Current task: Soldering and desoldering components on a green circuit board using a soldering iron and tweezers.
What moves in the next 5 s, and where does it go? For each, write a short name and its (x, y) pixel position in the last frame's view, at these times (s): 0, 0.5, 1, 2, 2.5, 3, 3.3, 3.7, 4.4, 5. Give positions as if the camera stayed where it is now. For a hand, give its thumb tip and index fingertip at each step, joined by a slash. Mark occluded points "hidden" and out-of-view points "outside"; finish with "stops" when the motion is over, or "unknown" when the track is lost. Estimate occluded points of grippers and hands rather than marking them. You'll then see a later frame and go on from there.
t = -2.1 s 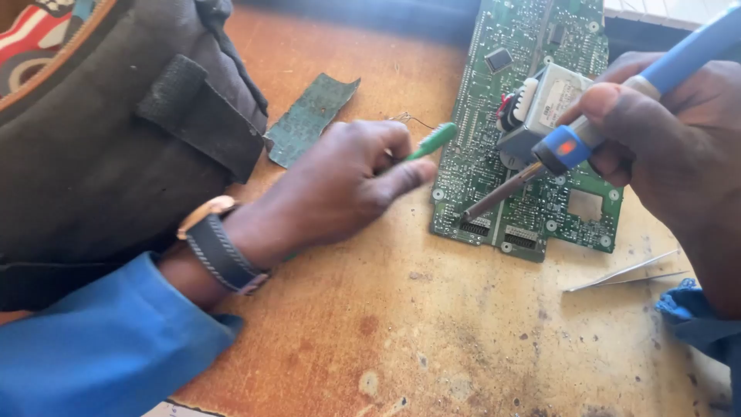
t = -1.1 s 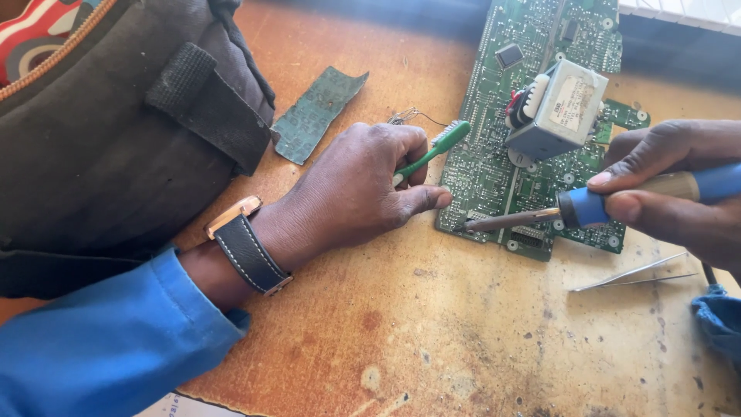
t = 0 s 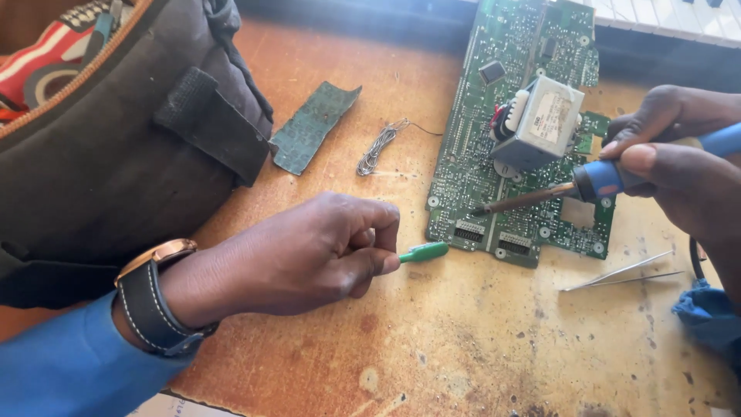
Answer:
blue soldering iron: (648, 166) (636, 167) (541, 117) (529, 108) (532, 112) (546, 111) (564, 123) (591, 113) (559, 116) (560, 123)
green toothbrush: (336, 273) (336, 250) (375, 185) (379, 185) (378, 183) (354, 223) (357, 256) (319, 314) (329, 266) (330, 264)
left hand: (397, 266)/(370, 272) (397, 238)/(369, 248) (447, 200)/(403, 171) (445, 201)/(401, 174) (447, 203)/(402, 175) (396, 199)/(382, 224) (406, 242)/(386, 246) (386, 300)/(356, 307) (384, 259)/(361, 262) (385, 258)/(367, 259)
right hand: (628, 156)/(616, 161) (622, 151)/(598, 153) (504, 89)/(512, 116) (486, 94)/(496, 118) (487, 101)/(524, 129) (494, 115)/(512, 132) (516, 126)/(540, 142) (556, 103)/(550, 121) (512, 109)/(540, 133) (513, 120)/(532, 138)

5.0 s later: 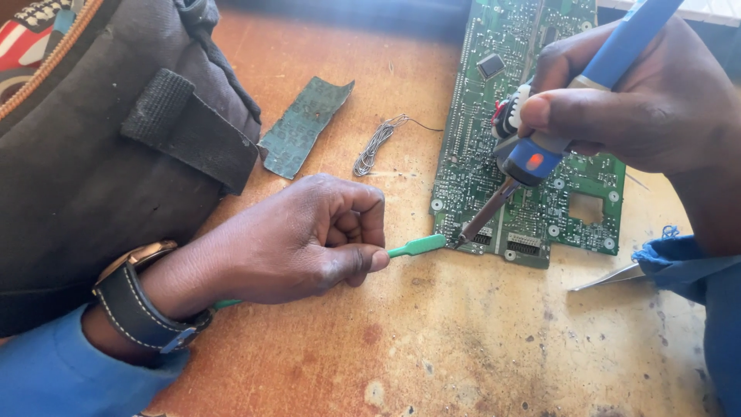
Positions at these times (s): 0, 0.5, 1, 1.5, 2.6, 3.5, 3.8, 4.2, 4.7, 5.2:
blue soldering iron: (567, 114) (561, 112) (567, 112) (585, 119) (622, 102) (582, 101) (567, 113) (574, 114) (582, 113) (618, 102)
green toothbrush: (330, 271) (329, 264) (331, 263) (335, 263) (338, 292) (324, 280) (335, 265) (340, 268) (356, 270) (330, 300)
left hand: (388, 262)/(369, 264) (387, 250)/(369, 253) (388, 250)/(370, 253) (391, 246)/(372, 250) (399, 272)/(375, 281) (390, 268)/(363, 275) (394, 242)/(373, 248) (396, 244)/(377, 249) (414, 248)/(394, 255) (398, 291)/(374, 298)
right hand: (518, 111)/(538, 130) (516, 101)/(539, 123) (520, 110)/(534, 125) (532, 130)/(560, 142) (610, 73)/(591, 95) (536, 89)/(560, 120) (519, 101)/(552, 134) (523, 111)/(552, 138) (530, 117)/(564, 143) (582, 88)/(574, 120)

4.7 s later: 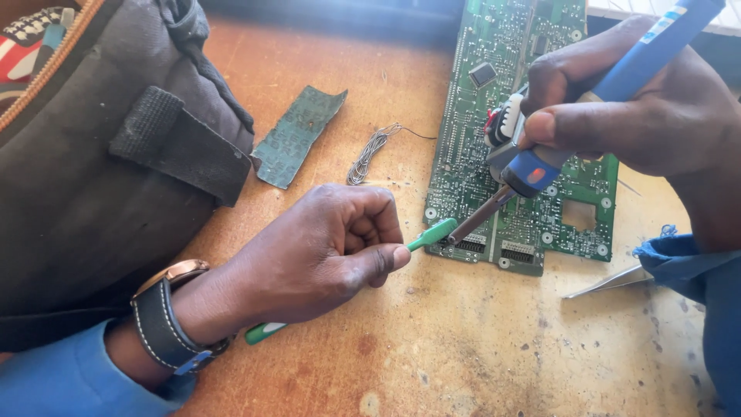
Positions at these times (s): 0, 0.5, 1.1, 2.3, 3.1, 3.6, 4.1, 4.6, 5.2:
blue soldering iron: (575, 123) (610, 112) (575, 123) (619, 116) (582, 129) (582, 131) (583, 126) (570, 126) (578, 125)
green toothbrush: (353, 279) (327, 310) (331, 275) (363, 276) (330, 281) (340, 271) (346, 268) (355, 272) (358, 272)
left hand: (411, 256)/(391, 264) (396, 299)/(371, 307) (394, 255)/(372, 260) (417, 262)/(396, 269) (394, 266)/(374, 275) (400, 250)/(382, 261) (404, 247)/(386, 260) (407, 253)/(390, 264) (408, 253)/(391, 264)
right hand: (524, 127)/(559, 152) (575, 98)/(567, 129) (524, 122)/(542, 140) (597, 97)/(584, 122) (538, 130)/(554, 148) (535, 136)/(567, 155) (537, 129)/(550, 146) (527, 133)/(533, 148) (535, 126)/(545, 145)

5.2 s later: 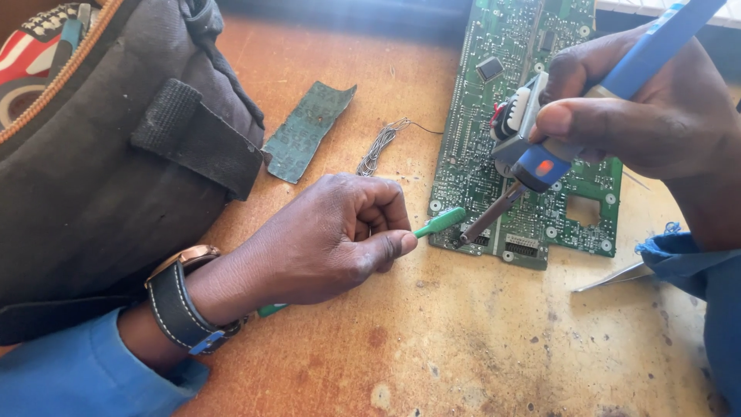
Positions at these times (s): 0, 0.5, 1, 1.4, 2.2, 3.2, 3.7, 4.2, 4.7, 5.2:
blue soldering iron: (585, 117) (581, 119) (584, 118) (641, 100) outside outside outside stops
green toothbrush: (365, 262) (363, 262) (365, 260) (354, 274) (381, 287) (693, 199) (689, 192) stops
green and brown circuit board: (521, 133) (521, 133) (521, 133) (521, 133) (521, 133) (521, 133) (521, 133) (521, 133) (525, 134) (529, 118)
small metal transformer: (526, 120) (526, 120) (526, 120) (526, 120) (526, 120) (526, 120) (526, 120) (526, 120) (634, 74) (684, 107)
left hand: (414, 243)/(398, 253) (413, 244)/(397, 254) (415, 242)/(398, 251) (409, 263)/(383, 273) (454, 279)/(426, 293) (703, 193)/(709, 171) outside (512, 73)/(455, 44) (499, 120)/(472, 69) (496, 87)/(488, 80)
right hand: (541, 118)/(551, 137) (536, 123)/(557, 138) (537, 124)/(572, 141) (628, 76)/(604, 101) (730, 2)/(672, 46) outside outside (635, 208)/(676, 133) (621, 107)/(644, 66) (648, 120)/(689, 104)

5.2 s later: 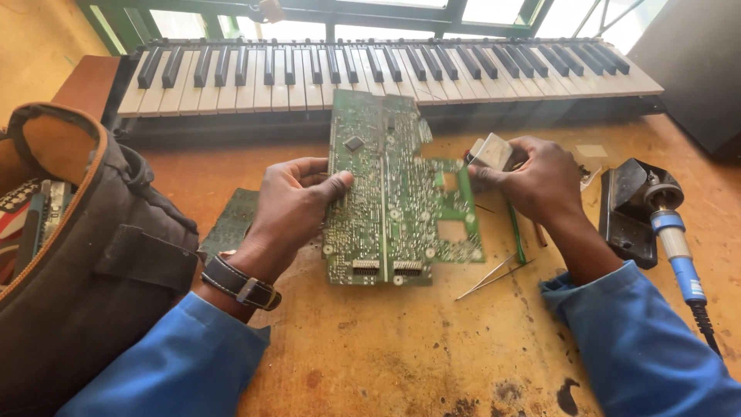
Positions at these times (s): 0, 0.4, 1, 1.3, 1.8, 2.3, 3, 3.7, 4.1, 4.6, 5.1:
green and brown circuit board: (388, 189) (369, 153) (363, 156) (325, 163) (363, 182) (367, 191) stops
small metal transformer: (489, 159) (474, 167) stops
metal tweezers: (489, 279) (489, 279) (515, 217) (532, 179) (502, 191) (487, 258) (473, 283) (464, 288) (463, 287) (459, 295) (461, 281)
left hand: (353, 177)/(351, 172) (320, 146)/(323, 148) (311, 130)/(298, 130) (319, 119)/(271, 109) (389, 137)/(329, 40) (426, 189)/(420, 130) (416, 289)/(415, 275) stops
right hand: (470, 172)/(494, 155) (489, 213)/(490, 205) (501, 229)/(488, 220) (526, 179)/(532, 163) (512, 200)/(527, 196) (480, 271)/(470, 268) (463, 295)/(468, 285) (454, 297)/(460, 290) (445, 296)/(454, 288) (446, 294)/(469, 297) (439, 294)/(462, 289)

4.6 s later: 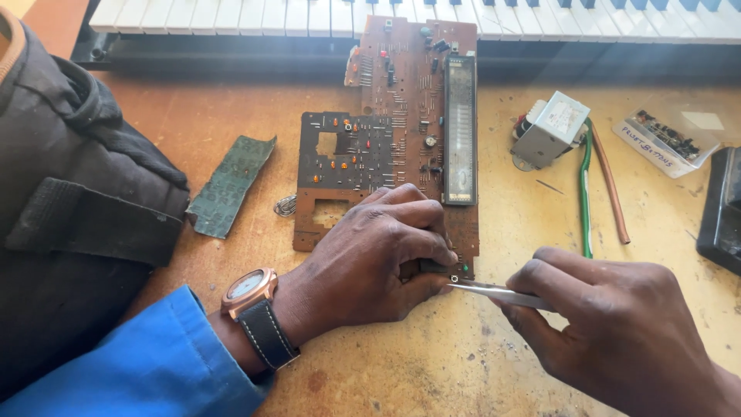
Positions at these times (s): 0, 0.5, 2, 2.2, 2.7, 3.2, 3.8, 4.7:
metal tweezers: (509, 297) (511, 277) (513, 293) (507, 304) (504, 288) stops
left hand: (456, 284)/(454, 275) (460, 291)/(452, 273) (452, 281)/(452, 278) (450, 280)/(451, 279) (432, 283)/(457, 278) (441, 285)/(458, 262) stops
right hand: (496, 297)/(527, 305) (484, 294)/(515, 291) (485, 300)/(512, 291) (491, 304)/(510, 307) (485, 296)/(509, 287) (488, 279)/(522, 306) (491, 287)/(517, 311) (489, 288)/(498, 303)

